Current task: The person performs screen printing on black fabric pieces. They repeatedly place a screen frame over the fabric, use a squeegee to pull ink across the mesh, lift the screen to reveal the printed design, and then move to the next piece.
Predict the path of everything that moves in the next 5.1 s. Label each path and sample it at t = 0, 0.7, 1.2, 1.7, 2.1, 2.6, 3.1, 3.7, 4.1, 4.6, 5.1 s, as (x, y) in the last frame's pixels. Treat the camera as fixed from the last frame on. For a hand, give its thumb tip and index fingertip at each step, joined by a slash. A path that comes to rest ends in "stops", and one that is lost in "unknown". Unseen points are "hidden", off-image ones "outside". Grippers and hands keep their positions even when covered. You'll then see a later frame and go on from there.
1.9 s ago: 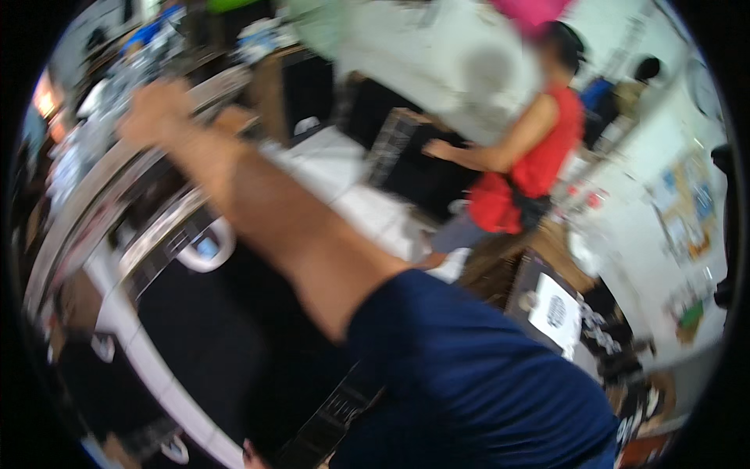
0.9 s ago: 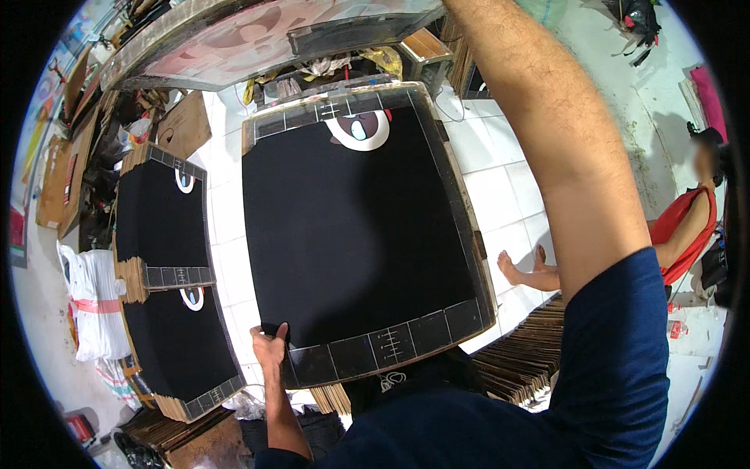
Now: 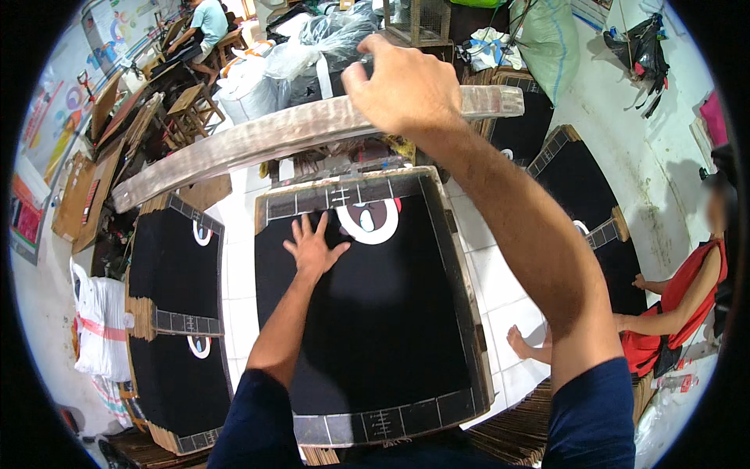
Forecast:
wooden screen printing frame: (311, 131) (338, 87) (327, 123) (347, 257) (347, 266) stops
wooden squeegee: hidden hidden hidden (363, 177) (358, 189) (375, 231) (371, 214) (365, 194) (375, 234) (370, 206) (377, 245)
board with black fabric: (366, 307) (365, 297) (366, 305) (371, 371) stops
left hand: (348, 246)/(323, 214) (371, 198)/(362, 190) (384, 236)/(367, 210) (262, 342)/(282, 338) (262, 354)/(246, 358) (266, 350)/(249, 354) (267, 355)/(251, 359) (266, 357)/(250, 361) (266, 357)/(249, 361) (265, 356)/(248, 360) (294, 358)/(245, 343)
right hand: (359, 68)/(375, 54) (348, 16)/(365, 33) (352, 76)/(368, 52) (387, 286)/(390, 258) (372, 194)/(365, 166) (381, 239)/(379, 225) (379, 224)/(374, 211) (372, 200)/(368, 193) (384, 242)/(379, 229) (376, 219)/(371, 203) (387, 251)/(379, 241)

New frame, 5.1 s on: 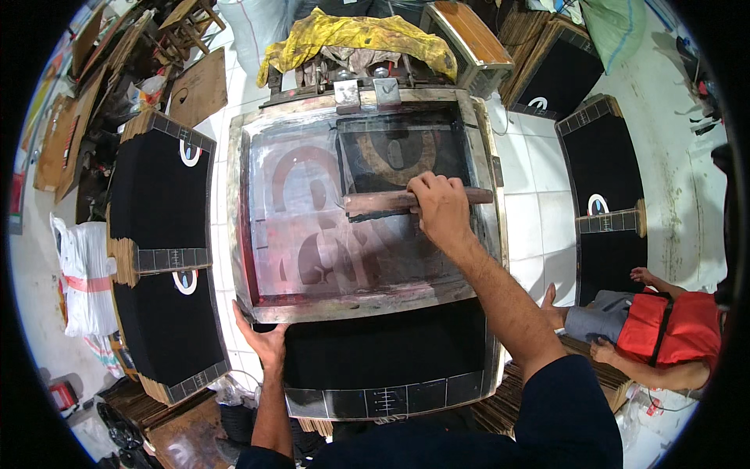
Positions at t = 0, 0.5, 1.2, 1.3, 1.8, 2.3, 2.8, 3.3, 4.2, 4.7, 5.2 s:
wooden screen printing frame: (361, 205) (362, 205) (361, 205) (360, 214) (320, 88) (314, 28) (302, 26) (320, 10) (315, 2) (296, 12) (356, 198)
wooden squeegee: (417, 200) (417, 190) (407, 108) stops
board with black fabric: hidden hidden hidden hidden hidden (283, 311) (187, 373) (178, 345) (370, 280) (370, 273) (383, 349)
left hand: (289, 319)/(232, 302) (285, 323)/(231, 307) (288, 322)/(225, 305) (282, 325)/(213, 306) (270, 351)/(268, 356) (295, 386)/(293, 383) (175, 424)/(171, 424) (175, 454)/(176, 445) (286, 365)/(270, 365) (284, 358)/(258, 354) (185, 328)/(203, 284)
right hand: (420, 201)/(413, 188) (418, 199)/(415, 179) (429, 211)/(439, 187) (420, 286)/(431, 260) (508, 7)/outside outside outside outside outside unknown

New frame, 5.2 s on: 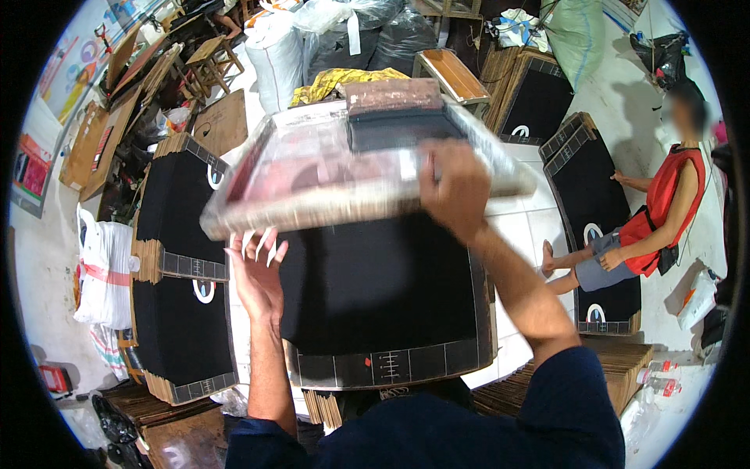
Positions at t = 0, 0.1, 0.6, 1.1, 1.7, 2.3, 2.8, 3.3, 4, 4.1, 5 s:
wooden screen printing frame: (366, 158) (367, 184) (368, 207) (368, 208) (367, 211) (370, 207) (368, 205) (368, 205) (351, 124) (351, 108) (347, 68)
wooden squeegee: (391, 95) (391, 95) (387, 135) (396, 137) (394, 133) (407, 190) (407, 179) (392, 124) (374, 91) stops
left hand: (231, 259)/(248, 238) (244, 256)/(267, 250) (284, 285)/(261, 290) (283, 288)/(262, 292) (283, 291)/(261, 296) (310, 297)/(263, 281) (306, 293)/(257, 282) (307, 293)/(256, 281) (249, 314)/(242, 312) (262, 333)/(259, 337) (237, 364)/(237, 368)
right hand: (428, 168)/(428, 155) (417, 220)/(420, 201) (401, 141)/(396, 120) (398, 146)/(398, 134) (398, 142)/(397, 131) (417, 206)/(411, 193) (414, 189)/(408, 174) (392, 129)/(390, 112) (428, 74)/(440, 70) (427, 60)/(440, 57) (428, 6)/(444, 2)

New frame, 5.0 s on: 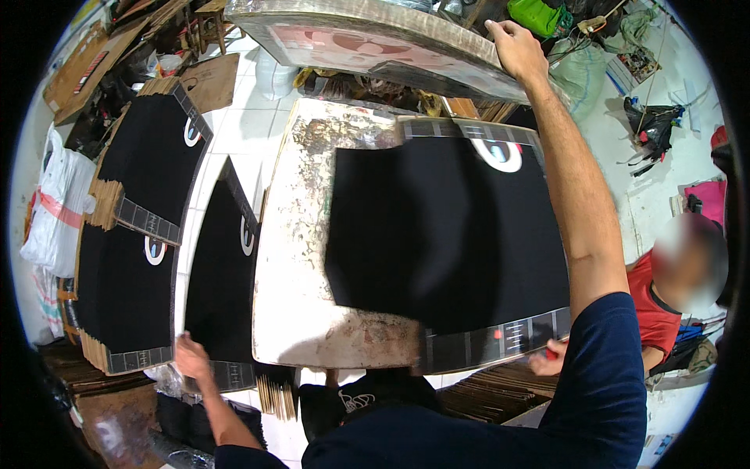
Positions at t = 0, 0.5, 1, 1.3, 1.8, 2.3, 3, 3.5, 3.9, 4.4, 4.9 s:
wooden screen printing frame: (393, 49) (382, 44) (387, 44) (395, 48) (395, 40) (367, 55) (388, 158) (352, 191) (351, 194) stops
wooden squeegee: (438, 72) (438, 72) (438, 72) (438, 72) (438, 72) (438, 72) (438, 72) (399, 120) (403, 121) (406, 140) (410, 165)
board with black fabric: (223, 276) (85, 291) (270, 261) (347, 253) (353, 244) (353, 248) (373, 279) stops
right hand: (490, 24)/(497, 26) (486, 8)/(491, 7) (488, 15)/(493, 24) (490, 19)/(492, 27) outside/(500, 12) outside (434, 189)/(439, 180) (399, 132)/(402, 111) (402, 131)/(404, 121) (406, 160)/(406, 148) (410, 185)/(407, 173)

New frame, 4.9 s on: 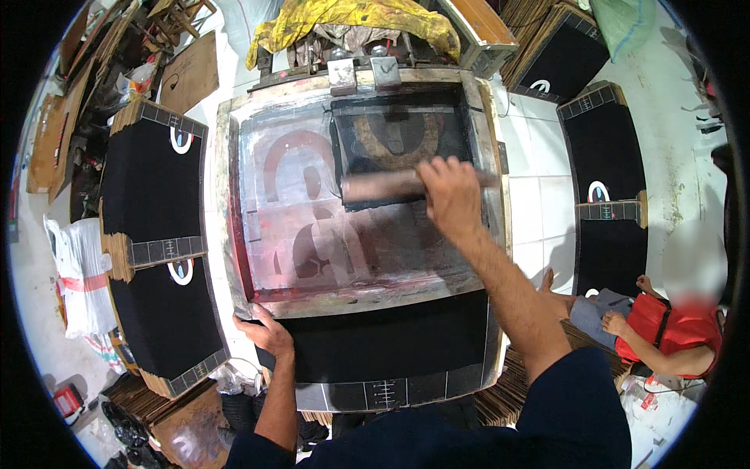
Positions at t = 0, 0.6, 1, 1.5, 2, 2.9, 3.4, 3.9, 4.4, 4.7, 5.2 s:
wooden screen printing frame: (357, 193) (356, 195) (355, 195) (353, 195) (293, 162) outside outside outside (315, 18) (321, 0) outside
wooden squeegee: (418, 184) (422, 172) (405, 123) (405, 22) stops
board with black fabric: hidden hidden hidden hidden hidden (264, 299) (171, 391) (217, 378) (359, 286) (372, 273) (369, 270)
left hand: (256, 306)/(233, 312) (285, 316)/(222, 306) (287, 318)/(224, 309) (285, 320)/(223, 308) (195, 302)/(169, 294) (271, 376)/(272, 375) outside outside (272, 367)/(271, 380) (285, 362)/(270, 370) (281, 357)/(265, 365)
right hand: (431, 184)/(423, 170) (427, 175)/(423, 156) (413, 127)/(409, 101) (433, 207)/(441, 181) (566, 67)/(567, 46) unknown

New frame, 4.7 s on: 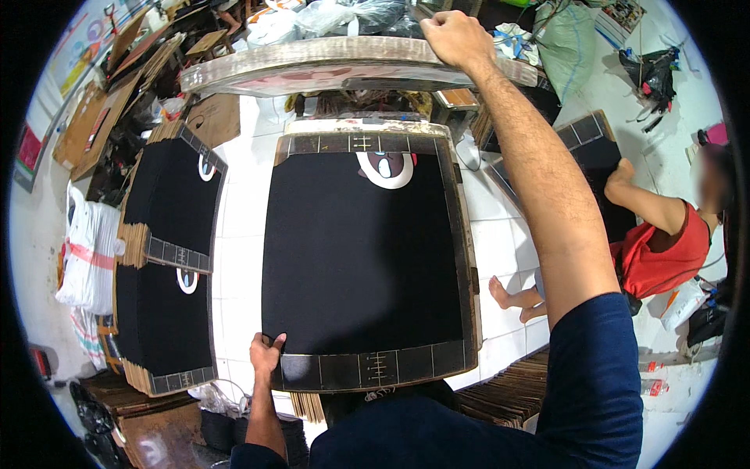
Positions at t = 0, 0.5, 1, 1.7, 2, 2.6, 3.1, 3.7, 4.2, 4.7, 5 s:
wooden screen printing frame: (357, 67) (352, 51) (340, 66) (366, 123) (360, 192) (357, 203) (359, 205) (357, 208) (359, 200) stops
wooden squeegee: (389, 83) (389, 83) (389, 83) (389, 83) (389, 83) (389, 127) (394, 148) (391, 141) (397, 169) (397, 160) (389, 124)
board with black fabric: (366, 256) (364, 252) (364, 251) (372, 307) stops
left hand: (284, 337)/(268, 345) (282, 330)/(264, 339) (281, 328)/(257, 327) (217, 210)/(231, 195) (257, 253)/(280, 257) (268, 271)/(249, 276) (267, 274)/(248, 280) (265, 274)/(246, 282) (297, 284)/(248, 262) (295, 279)/(245, 262) (293, 279)/(244, 261)
right hand: (425, 25)/(431, 24) (427, 0)/(437, 9) outside (425, 106)/(431, 108) (400, 202)/(407, 181) (392, 143)/(390, 129) (401, 170)/(396, 158) (399, 165)/(394, 152) (406, 196)/(399, 184) (404, 182)/(399, 167) (390, 137)/(387, 123)

